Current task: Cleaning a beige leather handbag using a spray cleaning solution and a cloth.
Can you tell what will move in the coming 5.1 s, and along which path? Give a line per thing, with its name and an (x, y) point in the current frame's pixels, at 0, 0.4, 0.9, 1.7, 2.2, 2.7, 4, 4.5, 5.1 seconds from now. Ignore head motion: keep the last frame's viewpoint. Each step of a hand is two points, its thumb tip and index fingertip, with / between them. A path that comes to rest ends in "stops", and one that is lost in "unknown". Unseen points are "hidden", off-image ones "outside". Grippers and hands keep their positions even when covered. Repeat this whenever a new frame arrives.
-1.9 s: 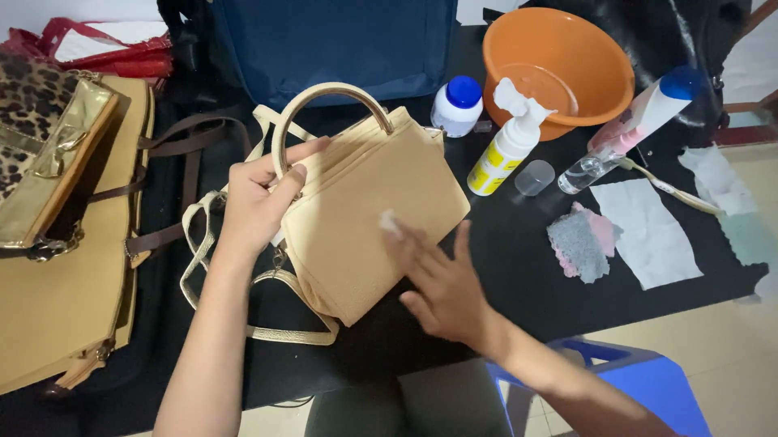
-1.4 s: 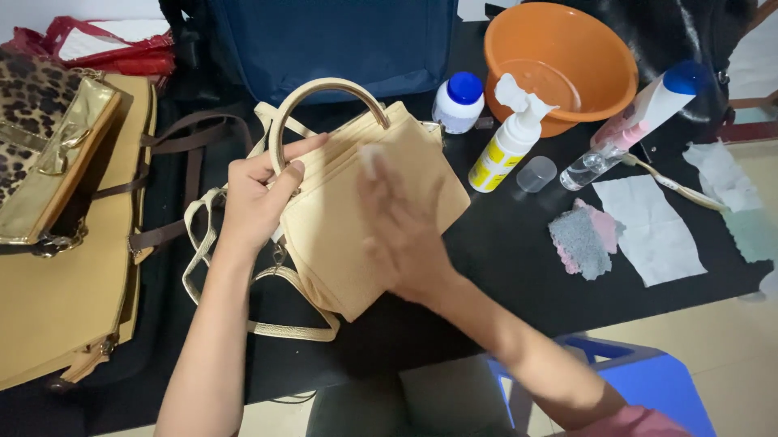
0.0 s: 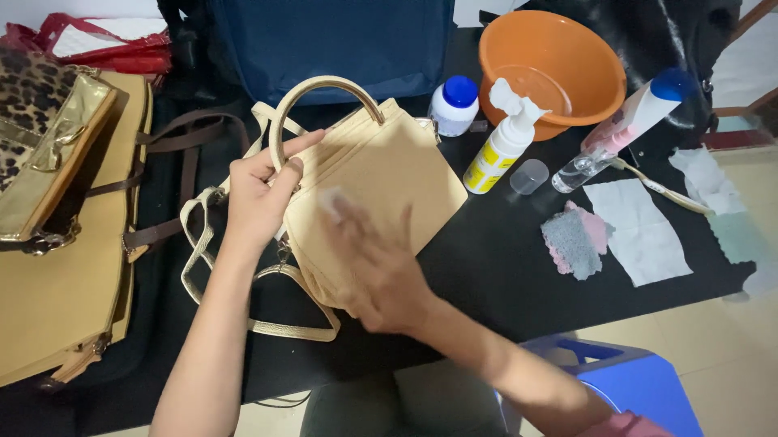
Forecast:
small crumpled white wipe: (332, 203) (367, 239) (434, 150) (318, 259) (427, 123) (352, 158) (434, 155) (381, 198) (313, 315)
right hand: (338, 292)/(322, 220) (390, 307)/(363, 252) (428, 211)/(426, 161) (339, 341)/(320, 275) (424, 188)/(418, 147) (352, 249)/(340, 176) (431, 220)/(427, 169) (383, 283)/(370, 216) (367, 356)/(333, 298)

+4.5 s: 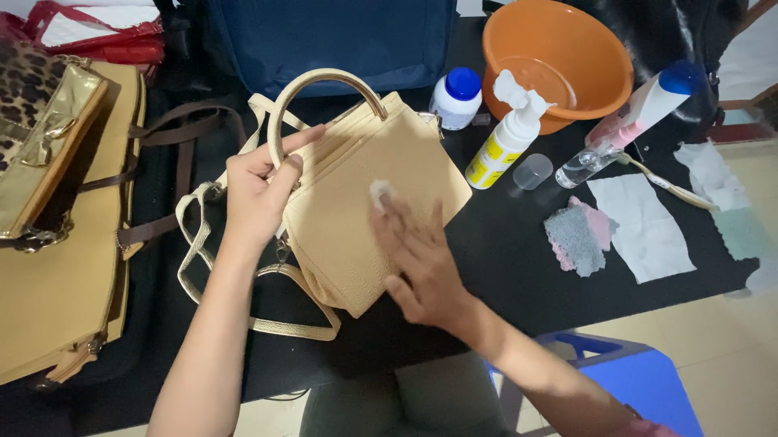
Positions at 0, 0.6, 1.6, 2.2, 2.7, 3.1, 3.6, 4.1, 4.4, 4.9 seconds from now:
small crumpled white wipe: (382, 194) (312, 316) (553, 227) stops
clear spray bottle with pink nozzle: (591, 159) (591, 159) (591, 159) (696, 215) (447, 277) (420, 303) (444, 290) (473, 260) (489, 239) (499, 215)
left hand: (297, 166)/(318, 133) (289, 158)/(311, 128) (292, 165)/(308, 136) (287, 161)/(308, 129) (284, 157)/(305, 127) (283, 154)/(306, 128) (285, 156)/(305, 127) (283, 161)/(300, 128) stops
right hand: (384, 282)/(371, 214) (368, 359)/(333, 299) (610, 148)/(655, 125) (738, 190)/(740, 143) (434, 275)/(428, 239) (417, 286)/(392, 276) (433, 285)/(417, 260) (453, 254)/(453, 227) (471, 237)/(471, 202) (482, 213)/(489, 177)

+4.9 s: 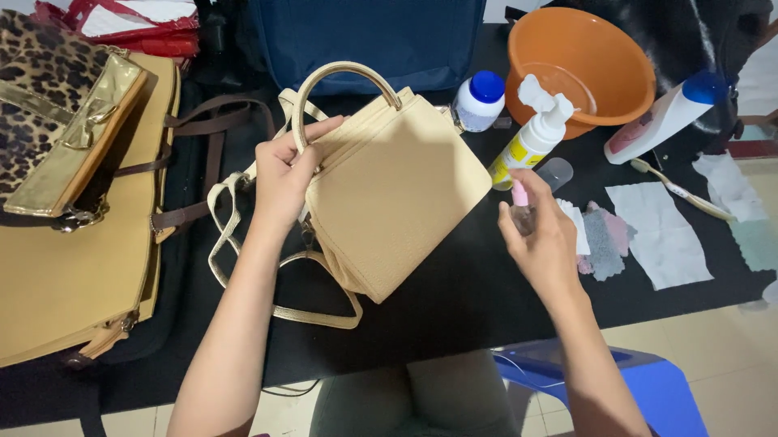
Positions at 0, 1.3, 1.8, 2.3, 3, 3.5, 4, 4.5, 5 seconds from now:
small crumpled white wipe: (574, 226) (574, 226) (574, 226) (574, 226) (574, 226) (568, 220) (642, 218) (613, 222) (591, 216)
clear spray bottle with pink nozzle: (521, 211) (451, 282) (429, 284) (535, 238) (624, 158) stops
right hand: (504, 210)/(513, 174) (427, 272)/(421, 248) (421, 262)/(406, 254) (506, 231)/(544, 180) (613, 146)/(652, 118) (555, 237)/(567, 230) (665, 215)/(659, 219) (626, 206)/(624, 208) (634, 204)/(613, 186)

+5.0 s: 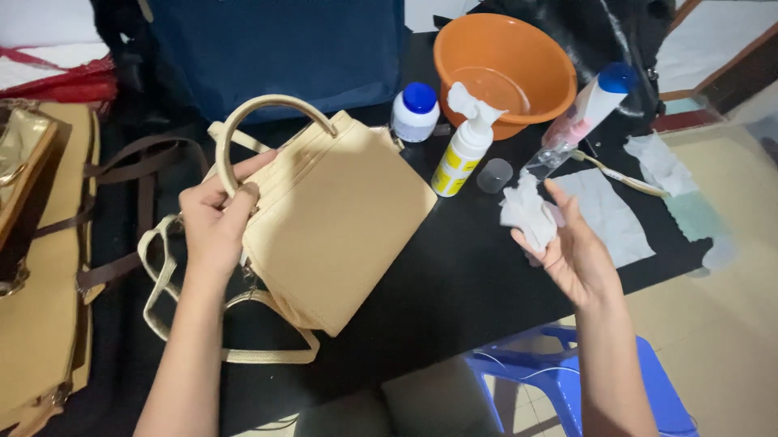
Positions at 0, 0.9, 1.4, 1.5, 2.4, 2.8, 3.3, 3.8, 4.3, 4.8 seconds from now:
small crumpled white wipe: (529, 214) (366, 244) (334, 292) (346, 269) (319, 270) (401, 240) (325, 295) (348, 218) (379, 254) (367, 246)
right hand: (562, 199)/(545, 182) (335, 319)/(341, 250) (340, 368)/(317, 306) (340, 343)/(323, 278) (321, 360)/(303, 281) (395, 302)/(384, 244) (331, 395)/(304, 321) (350, 314)/(332, 223) (395, 322)/(367, 267) (382, 323)/(352, 254)

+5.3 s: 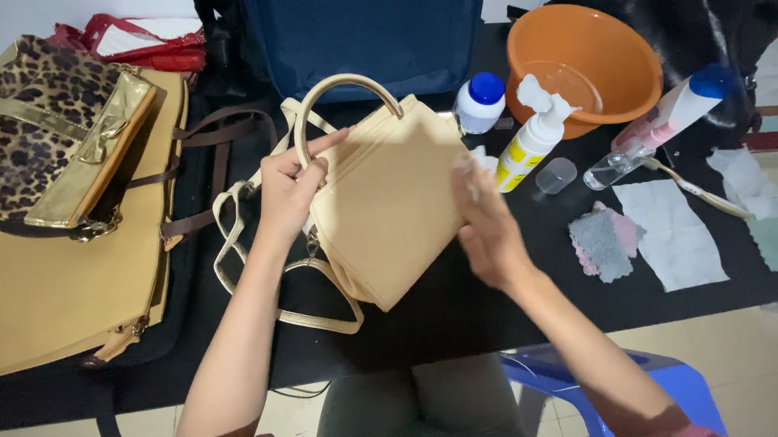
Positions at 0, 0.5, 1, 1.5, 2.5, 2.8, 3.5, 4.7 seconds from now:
small crumpled white wipe: (477, 170) (419, 261) (466, 164) (428, 186) (361, 266) (396, 270) (443, 186) (460, 205)
right hand: (465, 227)/(458, 174) (435, 320)/(409, 265) (445, 232)/(450, 166) (423, 266)/(412, 190) (382, 347)/(341, 289) (417, 348)/(380, 293) (439, 250)/(429, 189) (459, 268)/(450, 219)

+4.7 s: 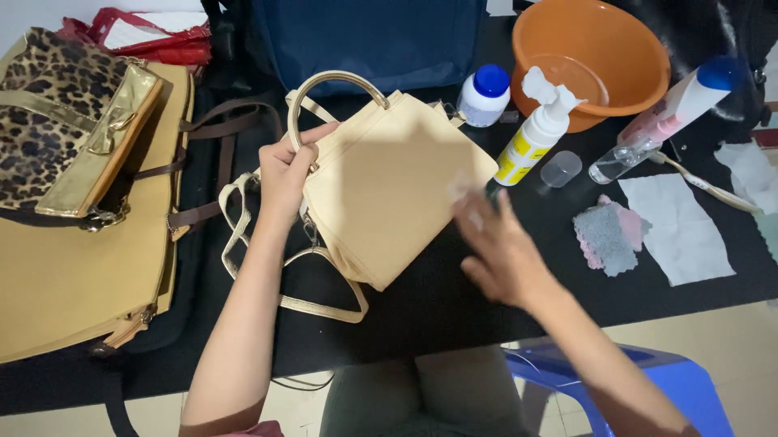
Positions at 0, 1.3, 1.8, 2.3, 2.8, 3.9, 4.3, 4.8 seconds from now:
beige leather handbag: (394, 188) (378, 183) (381, 183) (382, 187) (392, 197) (390, 198) (387, 201) (382, 190)
small crumpled white wipe: (463, 197) (470, 160) (438, 179) (380, 213) (423, 235) (359, 267) (453, 199) (382, 182)
left hand: (314, 153)/(330, 128) (297, 139)/(315, 115) (299, 146)/(317, 124) (308, 138)/(327, 113) (335, 158)/(347, 127) (339, 153)/(355, 126) (336, 156)/(352, 121) (316, 146)/(332, 112)
right hand: (461, 259)/(452, 211) (461, 208)/(458, 160) (427, 228)/(423, 178) (363, 293)/(356, 226) (417, 289)/(405, 241) (357, 337)/(341, 282) (449, 240)/(440, 200) (363, 243)/(359, 185)

